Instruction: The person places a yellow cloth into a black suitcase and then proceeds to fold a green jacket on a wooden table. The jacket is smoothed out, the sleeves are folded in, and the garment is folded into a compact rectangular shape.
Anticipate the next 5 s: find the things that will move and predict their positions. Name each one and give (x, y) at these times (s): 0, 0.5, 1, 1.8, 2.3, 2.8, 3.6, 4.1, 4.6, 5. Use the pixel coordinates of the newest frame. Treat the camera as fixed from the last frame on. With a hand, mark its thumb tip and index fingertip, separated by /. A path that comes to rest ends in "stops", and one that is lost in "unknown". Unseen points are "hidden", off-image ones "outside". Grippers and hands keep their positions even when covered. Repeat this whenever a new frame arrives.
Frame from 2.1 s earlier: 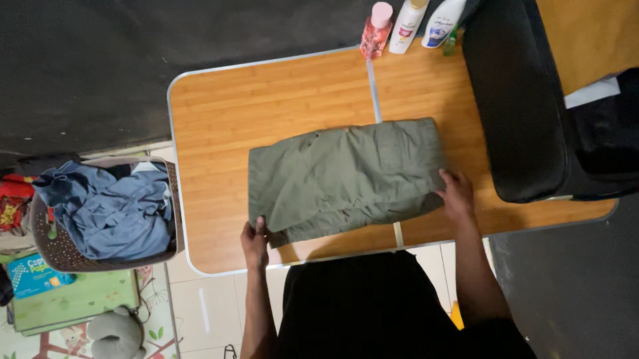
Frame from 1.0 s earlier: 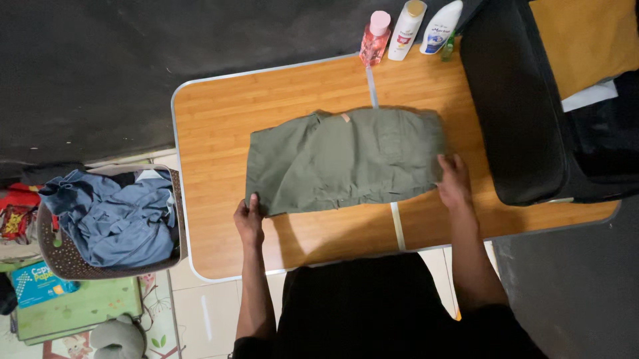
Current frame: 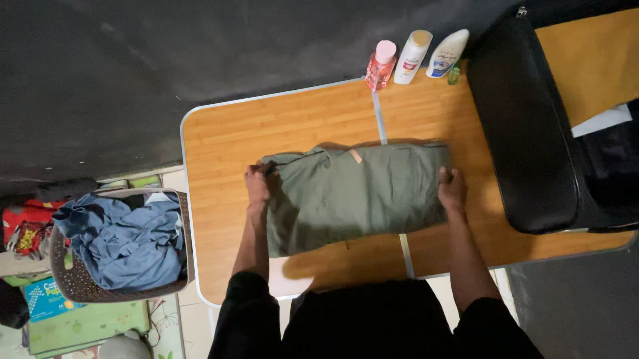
left hand: (272, 169)/(268, 163) (262, 153)/(258, 156) (303, 160)/(296, 149) (297, 140)/(291, 134) (318, 135)/(316, 133) (309, 132)/(301, 129) (259, 224)/(258, 235) (271, 221)/(264, 226) (355, 181)/(348, 157) (327, 153)/(320, 136)
right hand: (441, 166)/(449, 175) (441, 168)/(447, 173) (437, 161)/(453, 162) (444, 159)/(449, 168) (449, 162)/(456, 166) (450, 168)/(453, 180) (450, 202)/(461, 203) (448, 198)/(473, 189) (386, 185)/(396, 165) (394, 183)/(403, 166)

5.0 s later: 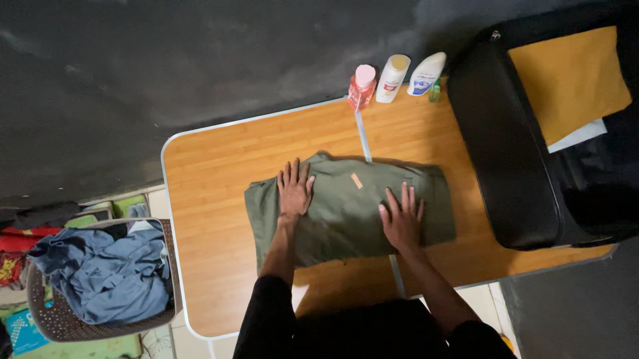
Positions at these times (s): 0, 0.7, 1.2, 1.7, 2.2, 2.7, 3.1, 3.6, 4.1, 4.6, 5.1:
olive green garment: (349, 211) (349, 211) (348, 214) (346, 216) (346, 217) (346, 217) (346, 217) (341, 208) (339, 210) stops
left hand: (312, 178)/(305, 162) (306, 174)/(293, 156) (253, 198)/(248, 186) (244, 193)/(236, 187) (321, 249)/(306, 231) (299, 245)/(282, 232) (283, 226)/(275, 206) (239, 193)/(242, 199) (244, 193)/(243, 193) (255, 206)/(248, 198) (237, 196)/(236, 194)
right hand: (382, 208)/(390, 190) (407, 185)/(424, 167) (389, 218)/(397, 199) (393, 219)/(401, 200) (386, 226)/(395, 206) (391, 216)/(396, 195) (385, 190)/(391, 177) (382, 183)/(387, 168) stops

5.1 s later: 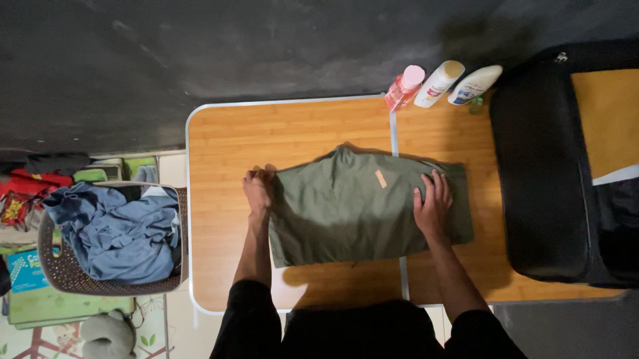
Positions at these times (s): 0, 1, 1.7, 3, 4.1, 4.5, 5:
left hand: (266, 171)/(265, 169) (313, 171)/(305, 165) (301, 170)/(294, 172) (292, 171)/(284, 157) (317, 180)/(318, 169) (266, 186)/(245, 181) (276, 193)/(275, 197)
right hand: (417, 190)/(425, 176) (342, 151)/(348, 145) (349, 143)/(349, 140) (334, 181)/(336, 166) (344, 186)/(337, 177) (332, 198)/(337, 181) (328, 201)/(333, 182)

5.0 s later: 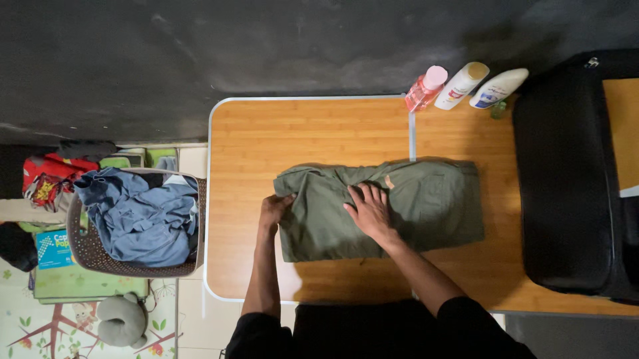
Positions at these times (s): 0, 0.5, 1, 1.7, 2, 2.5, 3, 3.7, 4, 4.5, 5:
olive green garment: (378, 211) (365, 212) (387, 213) (379, 216) (384, 217) (385, 216) (377, 218) (388, 219) (395, 214) (407, 215) (411, 213)
left hand: (293, 196)/(292, 200) (283, 188)/(280, 180) (351, 202)/(351, 186) (318, 194)/(319, 179) (326, 196)/(322, 180) (324, 184)/(315, 167) (298, 187)/(298, 175) (325, 189)/(317, 177) (364, 186)/(354, 168) (373, 180)/(360, 168) (377, 184)/(361, 170)
right hand: (345, 205)/(350, 186) (326, 208)/(331, 191) (347, 209)/(342, 198) (363, 192)/(360, 177) (345, 196)/(353, 168) (328, 237)/(340, 192) (335, 219)/(340, 192) (337, 227)/(361, 190) (380, 221)/(386, 207) (404, 214)/(419, 201) (448, 203)/(459, 199)

